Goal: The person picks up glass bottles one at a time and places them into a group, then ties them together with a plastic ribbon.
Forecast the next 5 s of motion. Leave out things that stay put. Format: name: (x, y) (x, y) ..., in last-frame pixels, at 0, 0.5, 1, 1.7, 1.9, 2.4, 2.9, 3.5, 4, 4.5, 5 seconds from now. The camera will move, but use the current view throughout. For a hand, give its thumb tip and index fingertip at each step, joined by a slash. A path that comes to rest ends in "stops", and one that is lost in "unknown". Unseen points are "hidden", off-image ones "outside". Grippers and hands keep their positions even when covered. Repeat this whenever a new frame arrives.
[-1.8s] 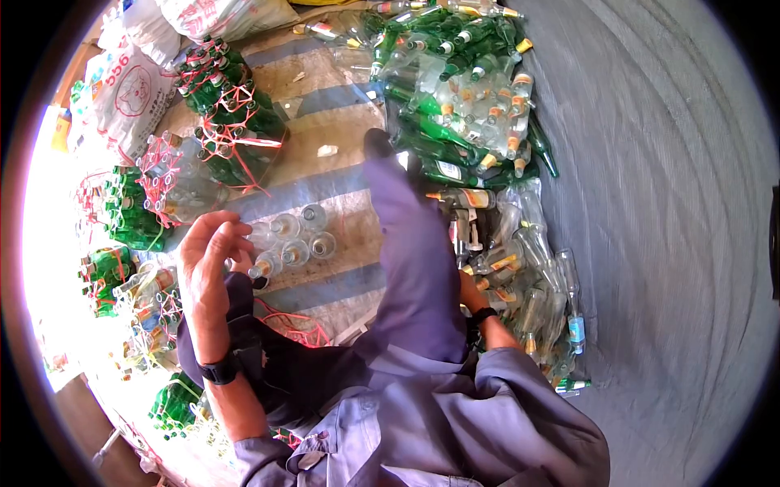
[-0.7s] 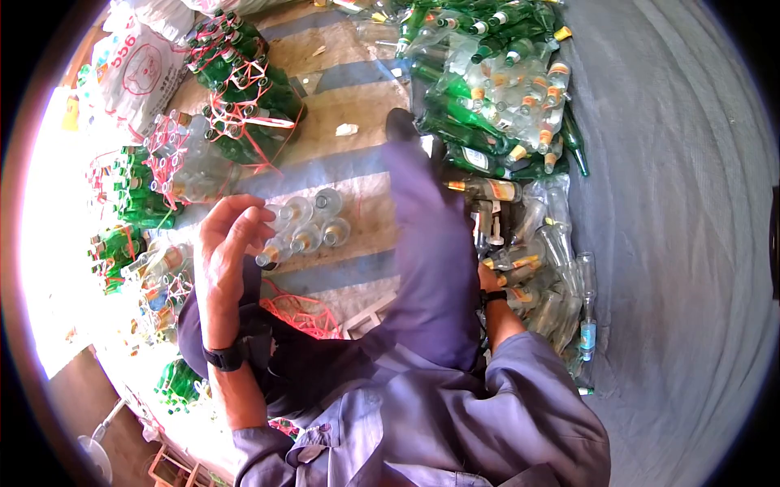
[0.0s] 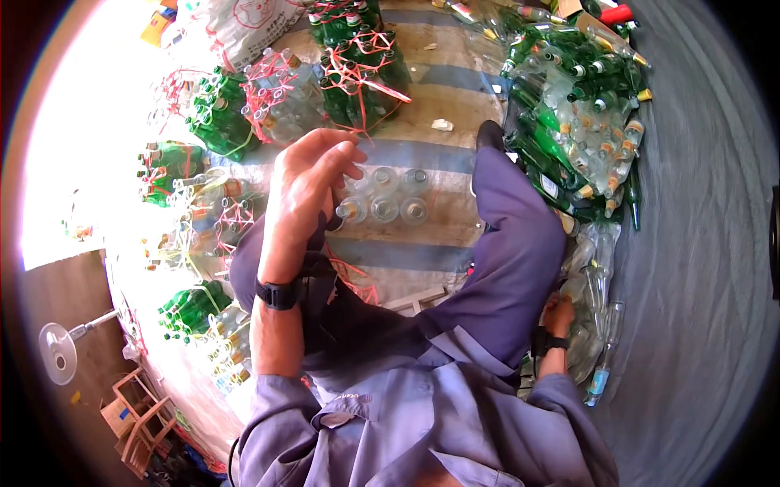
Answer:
clear glass bottle with yellow label: (570, 280) (576, 272) (556, 169) (380, 139) (370, 142) (361, 150) stops
left hand: (348, 141)/(355, 141) (330, 150)/(339, 149) (272, 143)/(289, 137) (252, 150)/(269, 143) (248, 151)/(267, 145) (251, 156)/(272, 150) (239, 155)/(259, 149) (252, 141)/(272, 136) (272, 137)/(291, 131) (300, 126)/(320, 119) (333, 117)/(349, 116)
right hand: (565, 289)/(560, 290) (588, 274)/(579, 277) (594, 202)/(585, 203) (388, 122)/(409, 124) (364, 128)/(383, 127) (353, 141)/(366, 138) (348, 147)/(362, 142) (369, 138)/(381, 122) (545, 142)/(542, 142) (511, 299)/(511, 305) (514, 301)/(511, 305)

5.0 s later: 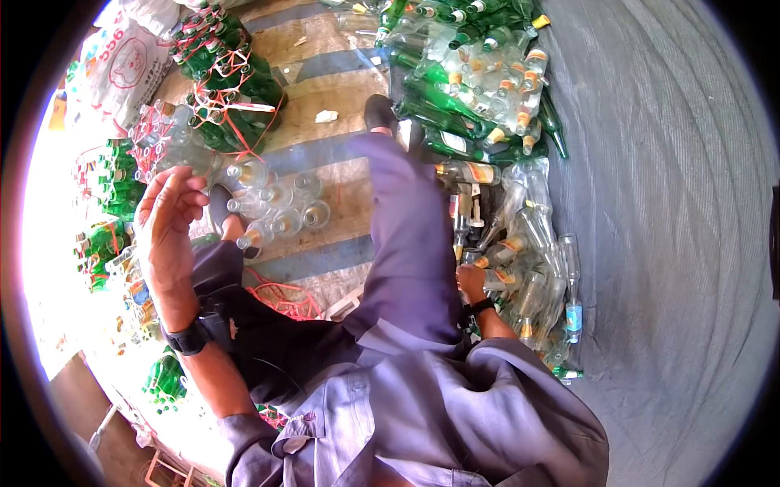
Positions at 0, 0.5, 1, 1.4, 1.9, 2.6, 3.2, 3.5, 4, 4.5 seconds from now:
plain clear glass bottle: (536, 229) (536, 229) (536, 229) (537, 222) (537, 217) (537, 188) (528, 207) (503, 193) (307, 136) (266, 161)
left hand: (171, 176)/(187, 166) (181, 166)/(195, 158) (191, 156)/(201, 150) (202, 161)/(208, 158) (204, 166)/(209, 164) (206, 163)/(213, 161) (157, 162)/(172, 159) (142, 182)/(159, 177) (124, 203)/(136, 197) (127, 202)/(141, 196)
right hand: (454, 267)/(453, 272) (463, 259)/(464, 258) (540, 249)/(544, 246) (544, 233)/(544, 235) (542, 226)/(544, 230) (533, 208)/(533, 211) (548, 224)/(542, 228) (524, 197)/(520, 202) (330, 113)/(352, 113) (261, 143)/(275, 128)

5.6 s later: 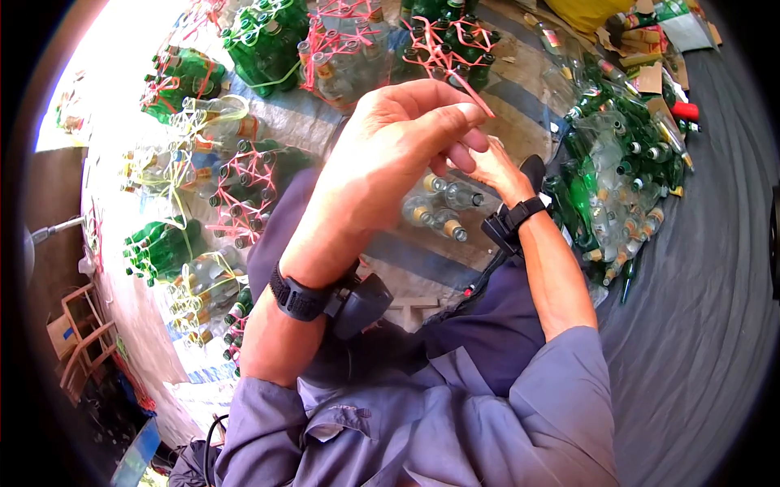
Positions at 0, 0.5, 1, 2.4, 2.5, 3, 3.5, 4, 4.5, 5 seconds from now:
clear glass bottle with orange label: (568, 274) (568, 274) (568, 274) (558, 272) (563, 274) (564, 283) (576, 283) (601, 240) (539, 172) (469, 167)
left hand: (474, 104)/(483, 118) (517, 133)/(516, 142) (528, 173)/(519, 177) (528, 199)/(518, 196) (527, 201)/(518, 198) (519, 208)/(512, 209) (519, 224)/(510, 218) (510, 214)/(501, 209) (498, 192)/(490, 189) (483, 178)/(477, 177)
right hand: (453, 154)/(468, 152) (621, 177)/(614, 181) (536, 296)/(538, 298) (535, 242)/(538, 245) (544, 244)/(547, 247) (542, 266)/(544, 263) (576, 282)/(581, 278) (625, 242)/(627, 234) (566, 163)/(563, 154) (479, 166)/(480, 157)

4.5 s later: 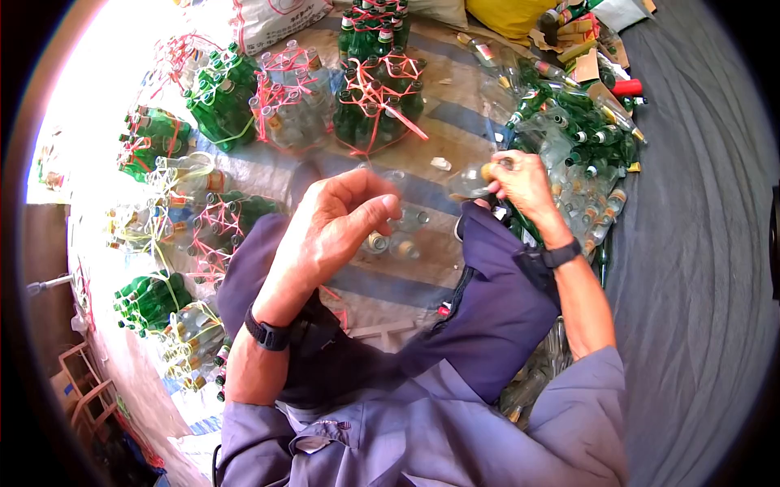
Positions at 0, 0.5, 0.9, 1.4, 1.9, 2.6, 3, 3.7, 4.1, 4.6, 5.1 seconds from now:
clear glass bottle with orange label: (474, 180) (416, 190) stops
clear glass bottle with red and white label: hidden hidden hidden hidden hidden (501, 300) (501, 300) (491, 297) (500, 291) (521, 294) (513, 327)
left hand: (398, 199)/(399, 199) (385, 190)/(387, 191) (389, 188)/(391, 189) (395, 180)/(398, 182) (420, 181)/(419, 184) (404, 161)/(400, 161) (388, 155)/(383, 155) (340, 168)/(339, 172) (351, 178)/(346, 181) (363, 186)/(359, 188) unknown
right hand: (492, 165)/(490, 157) (421, 186)/(422, 179) (423, 189)/(433, 172) (432, 187)/(449, 172) (564, 189)/(552, 183) (467, 354)/(465, 360) (482, 330)/(482, 335) (471, 326)/(469, 327) (482, 324)/(476, 323) (516, 321)/(511, 330) (529, 336)/(530, 341)

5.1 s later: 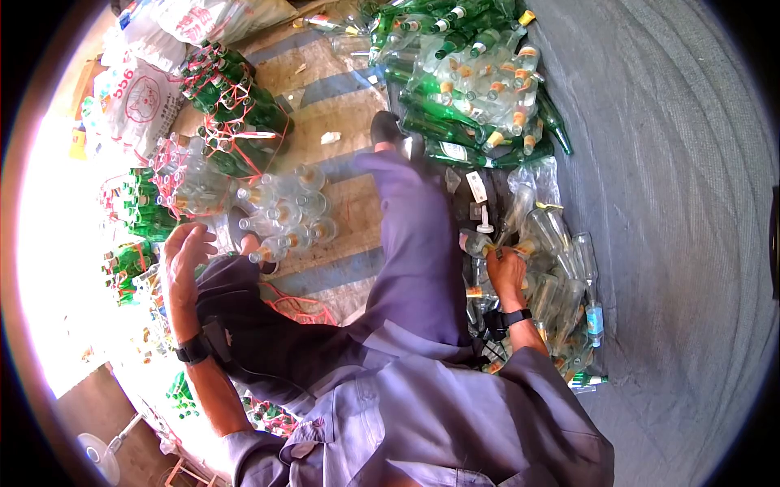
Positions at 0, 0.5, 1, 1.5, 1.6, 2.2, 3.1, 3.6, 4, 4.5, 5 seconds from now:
right hand: (493, 247)/(500, 251) (486, 245)/(496, 250) (506, 224)/(504, 231) (474, 228)/(482, 229) (474, 230)/(476, 232) (480, 223)/(477, 218) (480, 190)/(483, 187) outside (424, 123)/(432, 101) (473, 185)/(480, 172) (480, 247)/(496, 241)

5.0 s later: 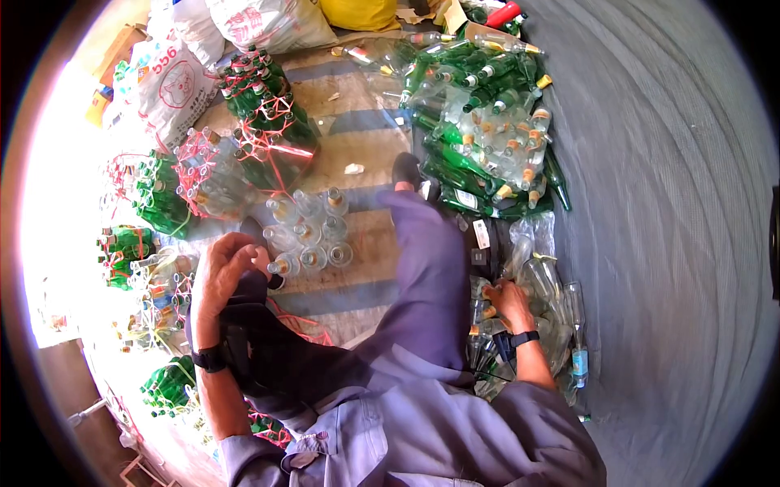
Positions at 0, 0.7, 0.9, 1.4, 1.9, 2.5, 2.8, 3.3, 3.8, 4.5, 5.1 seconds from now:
left hand: (252, 247)/(254, 243) (247, 247)/(248, 245) (247, 245)/(247, 243) (245, 248)/(246, 246) (224, 245)/(224, 241) (210, 256)/(212, 250) (201, 257)/(202, 250) (154, 350)/(162, 339) (257, 398)/(264, 395) (286, 372)/(284, 371) (303, 348)/(297, 345)
right hand: (487, 286)/(500, 282) (500, 263)/(505, 267) (493, 256)/(501, 259) (486, 257)/(501, 247) (483, 267)/(508, 252) (496, 249)/(516, 239) (496, 220)/(506, 205) (433, 214)/(433, 184) (339, 267)/(333, 244) (346, 257)/(348, 243) (361, 251)/(366, 237)

